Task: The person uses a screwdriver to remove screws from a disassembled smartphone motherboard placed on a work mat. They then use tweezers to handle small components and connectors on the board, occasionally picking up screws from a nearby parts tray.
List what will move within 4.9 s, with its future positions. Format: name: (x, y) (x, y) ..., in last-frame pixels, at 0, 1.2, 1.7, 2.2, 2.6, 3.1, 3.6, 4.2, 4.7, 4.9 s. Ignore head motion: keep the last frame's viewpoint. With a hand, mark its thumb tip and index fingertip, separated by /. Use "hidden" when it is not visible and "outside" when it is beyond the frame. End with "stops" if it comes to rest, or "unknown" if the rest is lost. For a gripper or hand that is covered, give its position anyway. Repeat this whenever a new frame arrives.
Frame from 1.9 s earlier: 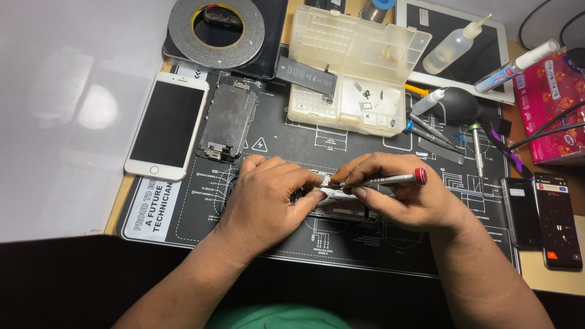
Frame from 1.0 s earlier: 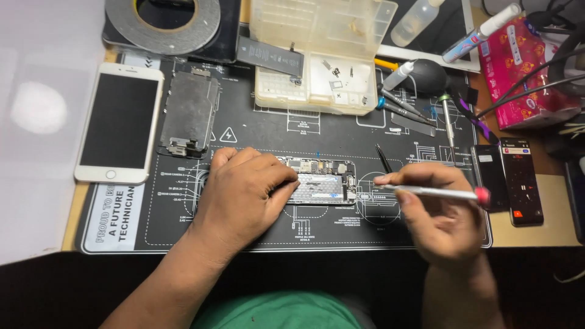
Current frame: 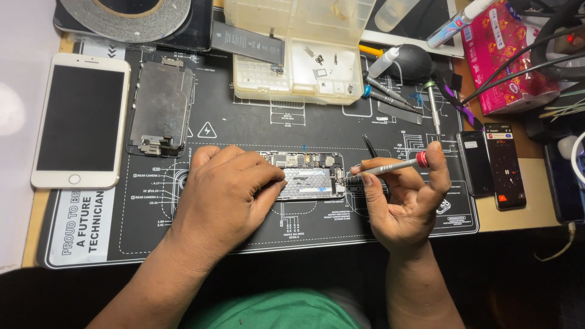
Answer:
silver screwdriver with red cap: (391, 167) (419, 176) (412, 172) (405, 173) (403, 174) (396, 183) (394, 183) (405, 180) stops
right hand: (370, 180)/(432, 148) (390, 180)/(475, 164) (385, 177)/(460, 160) (380, 177)/(439, 167) (378, 177)/(437, 168) (370, 191)/(426, 176) (369, 189)/(424, 176) (379, 180)/(437, 174) stops

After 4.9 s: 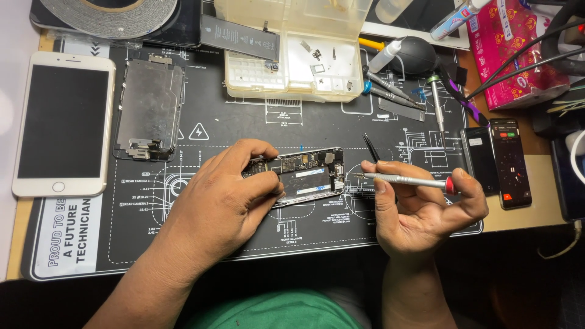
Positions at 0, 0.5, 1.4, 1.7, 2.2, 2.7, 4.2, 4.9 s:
silver screwdriver with red cap: (406, 180) (404, 181) (337, 194) (328, 192) (328, 193) (338, 190) (324, 200) (320, 211)
opened smartphone chassis with motherboard: (295, 177) (295, 178) (289, 176) (287, 177) stops
left hand: (277, 193)/(270, 195) (276, 193)/(271, 196) (275, 188)/(268, 188) (276, 189)/(269, 190) (276, 189)/(269, 190) (246, 175)/(260, 169) (245, 195)/(257, 149) (249, 196)/(258, 151)
right hand: (381, 180)/(445, 178) (381, 179)/(441, 184) (316, 195)/(373, 196) (306, 195)/(356, 192) (306, 196)/(356, 190) (314, 193)/(368, 187) (305, 205)/(355, 195) (301, 216)/(351, 208)

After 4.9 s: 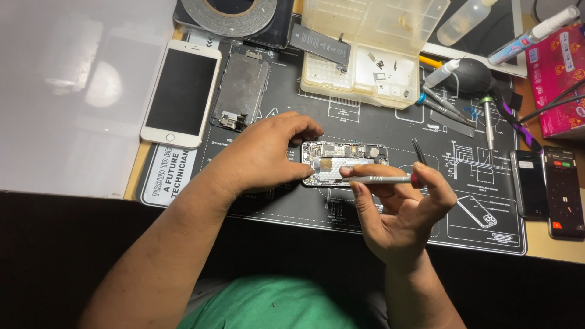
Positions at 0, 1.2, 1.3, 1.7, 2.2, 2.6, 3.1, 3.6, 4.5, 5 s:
silver screwdriver with red cap: (378, 179) (341, 171) (340, 172) (318, 164) (314, 163) (319, 162) (321, 162) (359, 167) (449, 166) (435, 164)
opened smartphone chassis with motherboard: (344, 164) (339, 163) (339, 163) (340, 165) (328, 165) (330, 166) (335, 165) (341, 163) (350, 173) (360, 175)
left hand: (309, 171)/(321, 137) (297, 158)/(318, 136) (297, 158)/(317, 136) (298, 159)/(317, 137) (299, 162)/(316, 136) (297, 159)/(316, 137) (298, 158)/(317, 137) (302, 157)/(319, 137) (329, 202)/(334, 147) (336, 198)/(345, 161)
right hand: (358, 186)/(409, 174) (326, 180)/(361, 161) (325, 181)/(360, 163) (311, 172)/(328, 147) (329, 162)/(330, 140) (328, 161)/(339, 141) (323, 166)/(336, 144) (352, 178)/(397, 150) (442, 168)/(441, 156) (433, 167)/(429, 154)

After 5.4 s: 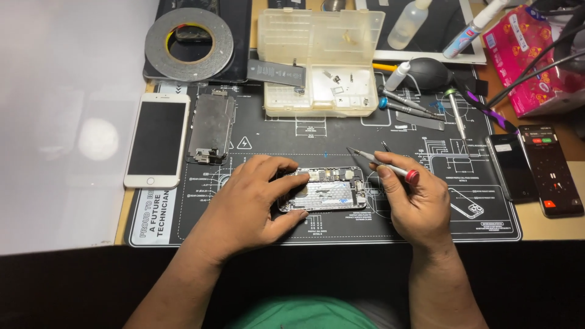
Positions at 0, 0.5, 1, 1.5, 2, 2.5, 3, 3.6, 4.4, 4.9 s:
silver screwdriver with red cap: (383, 164) (370, 182) (343, 177) (342, 179) (342, 179) (344, 180) (343, 181) (344, 191) (371, 176) (458, 124)
left hand: (304, 215)/(308, 177) (296, 194)/(292, 169) (287, 187)/(287, 178) (285, 186)/(284, 182) (286, 186)/(285, 183) (289, 188)/(285, 184) (287, 187)/(284, 184) (272, 177)/(277, 169) (273, 176)/(275, 170) (340, 223)/(327, 169)
right hand: (382, 169)/(379, 156) (372, 180)/(362, 175) (351, 173)/(339, 172) (351, 175)/(339, 172) (348, 177)/(338, 173) (350, 176)/(339, 173) (350, 176)/(338, 173) (346, 190)/(336, 184) (362, 183)/(379, 158) (442, 128)/(486, 94)

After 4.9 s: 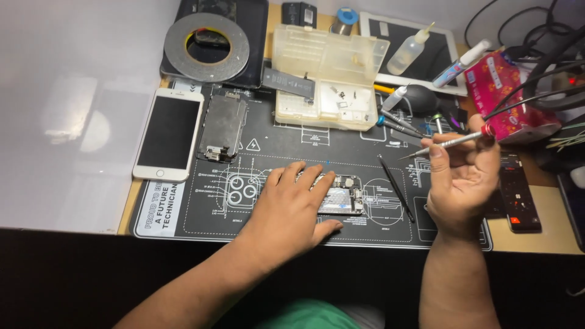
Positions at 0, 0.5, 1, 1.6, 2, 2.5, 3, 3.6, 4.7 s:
silver screwdriver with red cap: (450, 143) (439, 151) (433, 153) (431, 154) (430, 154) (428, 154) (435, 156) (336, 184) (318, 185)
left hand: (340, 226)/(331, 175) (336, 84)/(335, 90) (336, 87)/(334, 86) (304, 169)/(299, 171) (290, 196)/(282, 200) (289, 198)/(283, 202) (281, 213)/(290, 207) (285, 214)/(289, 206) (280, 214)/(288, 207)
right hand: (436, 145)/(474, 120) (427, 154)/(458, 130) (419, 158)/(446, 132) (417, 157)/(439, 135) (415, 158)/(439, 134) (412, 159)/(436, 135) (420, 158)/(448, 136) (325, 194)/(359, 163) (312, 196)/(335, 166)

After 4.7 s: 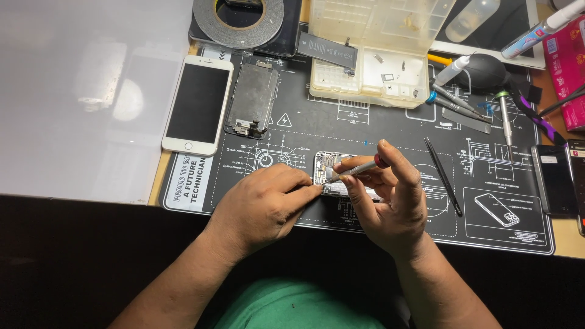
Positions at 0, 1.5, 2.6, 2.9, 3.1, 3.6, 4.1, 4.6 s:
silver screwdriver with red cap: (356, 169) (336, 167) (468, 158) (470, 160) (464, 150) stops
left hand: (311, 197)/(319, 190) (312, 198)/(317, 191) (312, 200)/(322, 186) (317, 200)/(322, 189) (316, 200)/(324, 184) (319, 199)/(323, 165) (338, 172)/(335, 155) (337, 175)/(336, 157)
right hand: (348, 181)/(379, 149) (337, 171)/(344, 144) (461, 162)/(464, 147) (461, 160)/(466, 143) (461, 153)/(465, 132) (439, 142)/(438, 131) (395, 79)/(395, 77) (398, 62)/(395, 61)

